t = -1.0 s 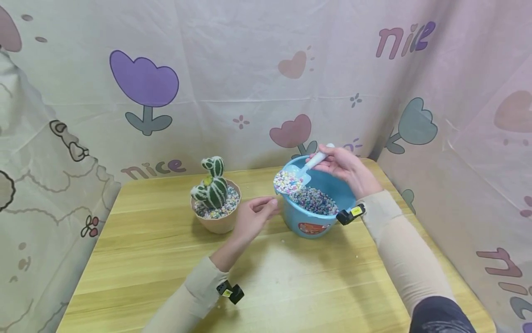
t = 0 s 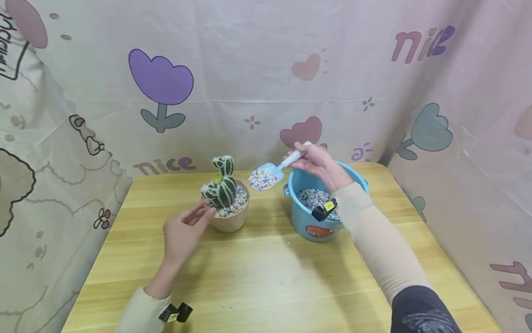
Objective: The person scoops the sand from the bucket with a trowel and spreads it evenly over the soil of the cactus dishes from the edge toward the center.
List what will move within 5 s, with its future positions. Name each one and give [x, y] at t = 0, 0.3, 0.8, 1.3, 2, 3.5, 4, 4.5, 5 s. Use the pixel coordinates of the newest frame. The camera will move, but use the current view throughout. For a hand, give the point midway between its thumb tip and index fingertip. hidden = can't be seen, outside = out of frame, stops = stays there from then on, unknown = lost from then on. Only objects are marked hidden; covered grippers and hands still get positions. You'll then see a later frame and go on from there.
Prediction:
light blue plastic trowel: [277, 170] [271, 172] [267, 175] stops
right hand: [288, 145] [284, 145] [278, 148] [277, 148] [268, 150] stops

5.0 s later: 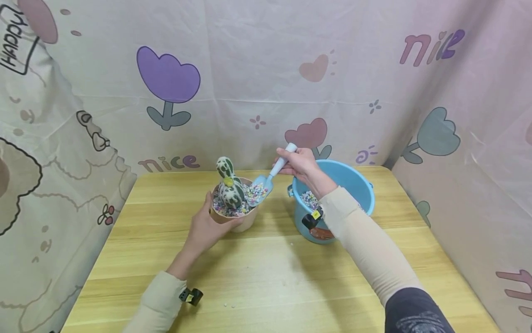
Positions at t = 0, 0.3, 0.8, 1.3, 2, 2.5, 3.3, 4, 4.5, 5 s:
left hand: [217, 204] [216, 202] [221, 205] [218, 205] [219, 205] [220, 205] [222, 206] [228, 208] stops

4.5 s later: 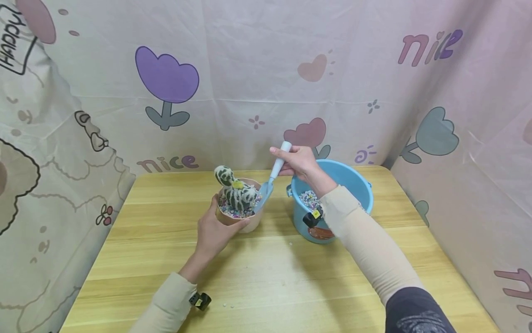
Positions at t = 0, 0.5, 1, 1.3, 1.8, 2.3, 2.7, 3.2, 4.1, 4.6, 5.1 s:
light blue plastic trowel: [272, 179] [272, 180] [272, 179] [272, 178] [273, 178] [273, 176] [274, 174] [277, 170] [313, 155] [335, 163] [331, 180]
right hand: [268, 152] [267, 152] [267, 151] [268, 151] [269, 150] [269, 149] [268, 147] [274, 143] [324, 125] [342, 136] [328, 161]

